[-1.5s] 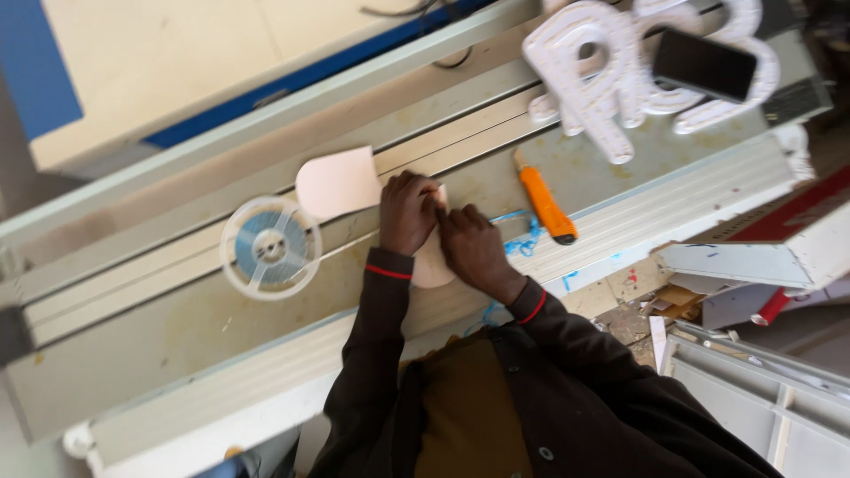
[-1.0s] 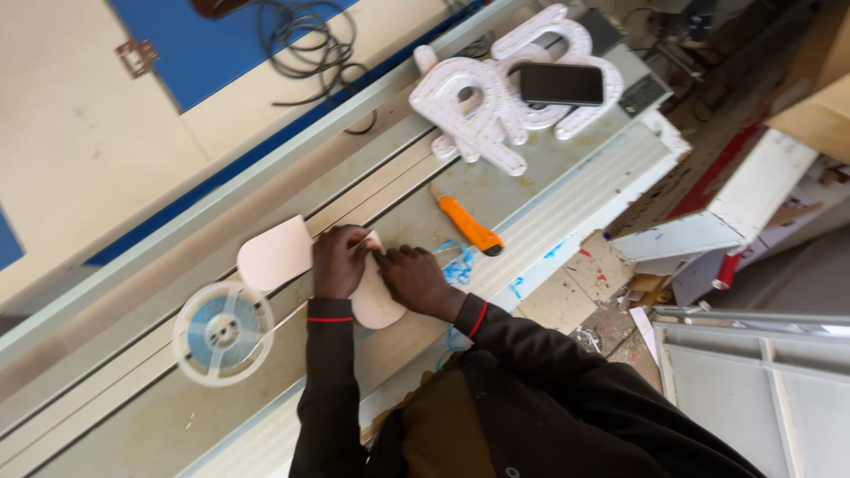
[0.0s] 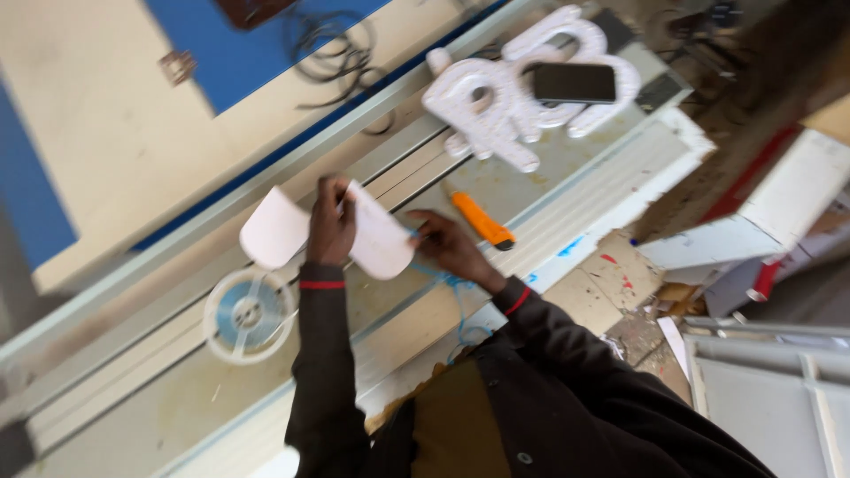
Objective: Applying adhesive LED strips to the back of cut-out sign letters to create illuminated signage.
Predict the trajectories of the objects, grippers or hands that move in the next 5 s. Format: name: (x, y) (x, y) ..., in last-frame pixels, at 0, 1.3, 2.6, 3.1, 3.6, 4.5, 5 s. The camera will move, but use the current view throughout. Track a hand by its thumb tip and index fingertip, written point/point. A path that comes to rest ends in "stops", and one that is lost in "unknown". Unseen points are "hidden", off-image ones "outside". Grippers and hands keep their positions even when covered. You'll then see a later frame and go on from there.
white cut-out sign letter: (325, 231) (330, 241) stops
left hand: (349, 192)/(345, 185) (364, 197)/(365, 185) (370, 201)/(366, 199) stops
right hand: (419, 248)/(407, 211) (397, 226)/(395, 214) (430, 223)/(410, 213) (429, 223)/(407, 215) (434, 247)/(418, 243) (416, 221)/(403, 215) (415, 229)/(398, 225)

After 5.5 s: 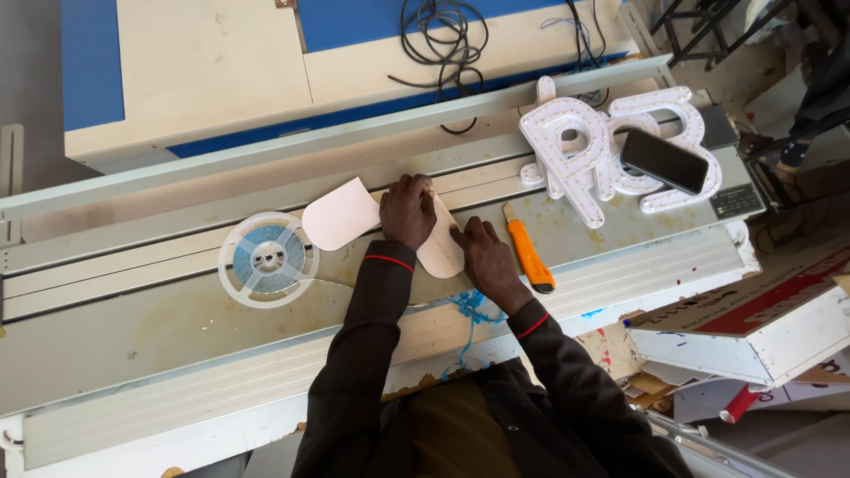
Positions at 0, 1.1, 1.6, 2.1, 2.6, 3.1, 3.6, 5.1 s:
white cut-out sign letter: (384, 223) (395, 221) (393, 222) (394, 238) (418, 260) (418, 250) (419, 250) (422, 268)
adhesive LED strip: (449, 218) (467, 239) (468, 246) (476, 240) (492, 218) (492, 207) (491, 213) (489, 218)
left hand: (429, 193)/(429, 188) (449, 289)/(461, 240) (453, 287)/(462, 242) (470, 277)/(471, 235) (498, 251)/(476, 211) (486, 249)/(479, 209) (485, 211)/(485, 214) (476, 266)/(488, 214)
right hand: (468, 242)/(450, 231) (479, 256)/(469, 249) (473, 262)/(464, 255) (481, 256)/(472, 240) (499, 243)/(492, 222) (498, 233)/(495, 206) (501, 234)/(493, 212) (491, 243)/(484, 219)

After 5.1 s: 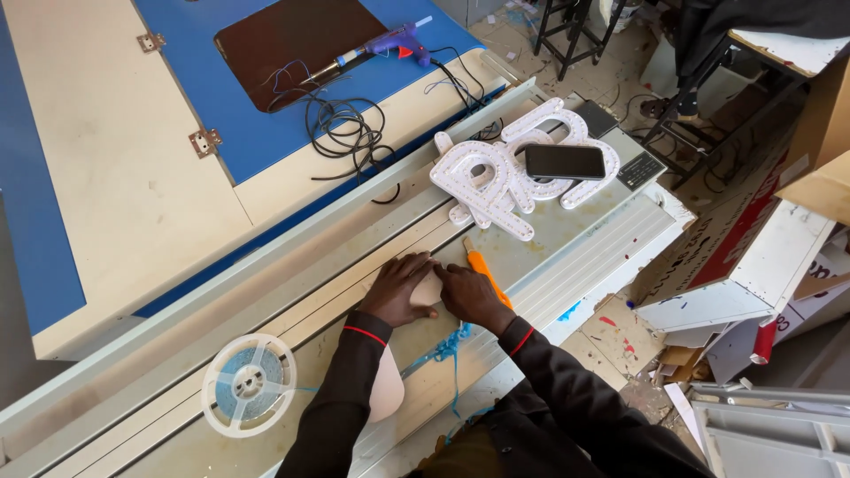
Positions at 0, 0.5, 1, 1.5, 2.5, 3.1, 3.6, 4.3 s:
white cut-out sign letter: (394, 335) (362, 331) (386, 325) (395, 312) (401, 318) (403, 315) (403, 300) (403, 299)
adhesive LED strip: (437, 267) (406, 266) (422, 272) (406, 248) (379, 244) (384, 249) (390, 252) (378, 251)
left hand: (441, 314)/(435, 264) (371, 270)/(340, 239) (380, 270)/(342, 250) (392, 262)/(356, 238) (397, 269)/(373, 248) (399, 272)/(366, 253) (381, 266)/(358, 254) (377, 265)/(361, 251)
right hand: (447, 288)/(434, 269) (445, 293)/(425, 264) (453, 302)/(445, 281) (412, 272)/(406, 248) (390, 255)/(381, 250) (393, 256)/(381, 251) (400, 258)/(389, 250) (382, 251)/(378, 249)

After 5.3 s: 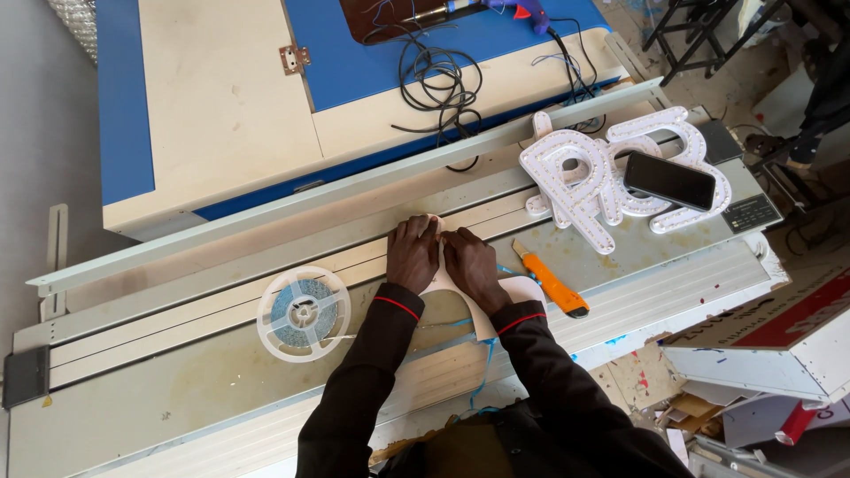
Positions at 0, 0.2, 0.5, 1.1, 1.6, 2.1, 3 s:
white cut-out sign letter: (462, 284) (462, 283) (459, 285) (459, 281) (460, 284) (454, 285) (435, 289)
adhesive LED strip: (441, 234) (440, 234) (441, 234) (442, 240) (452, 253) (460, 255) (465, 257)
left hand: (438, 237)/(436, 220) (434, 239)/(437, 221) (436, 221)/(434, 218) (438, 223)/(432, 219) (440, 232)/(430, 216) (430, 235)/(428, 213) (401, 229)/(405, 213)
right hand: (447, 242)/(442, 238) (444, 248)/(439, 238) (449, 254)/(441, 240) (453, 264)/(443, 249) (462, 271)/(447, 254) (470, 267)/(459, 250) (492, 262)/(483, 253)

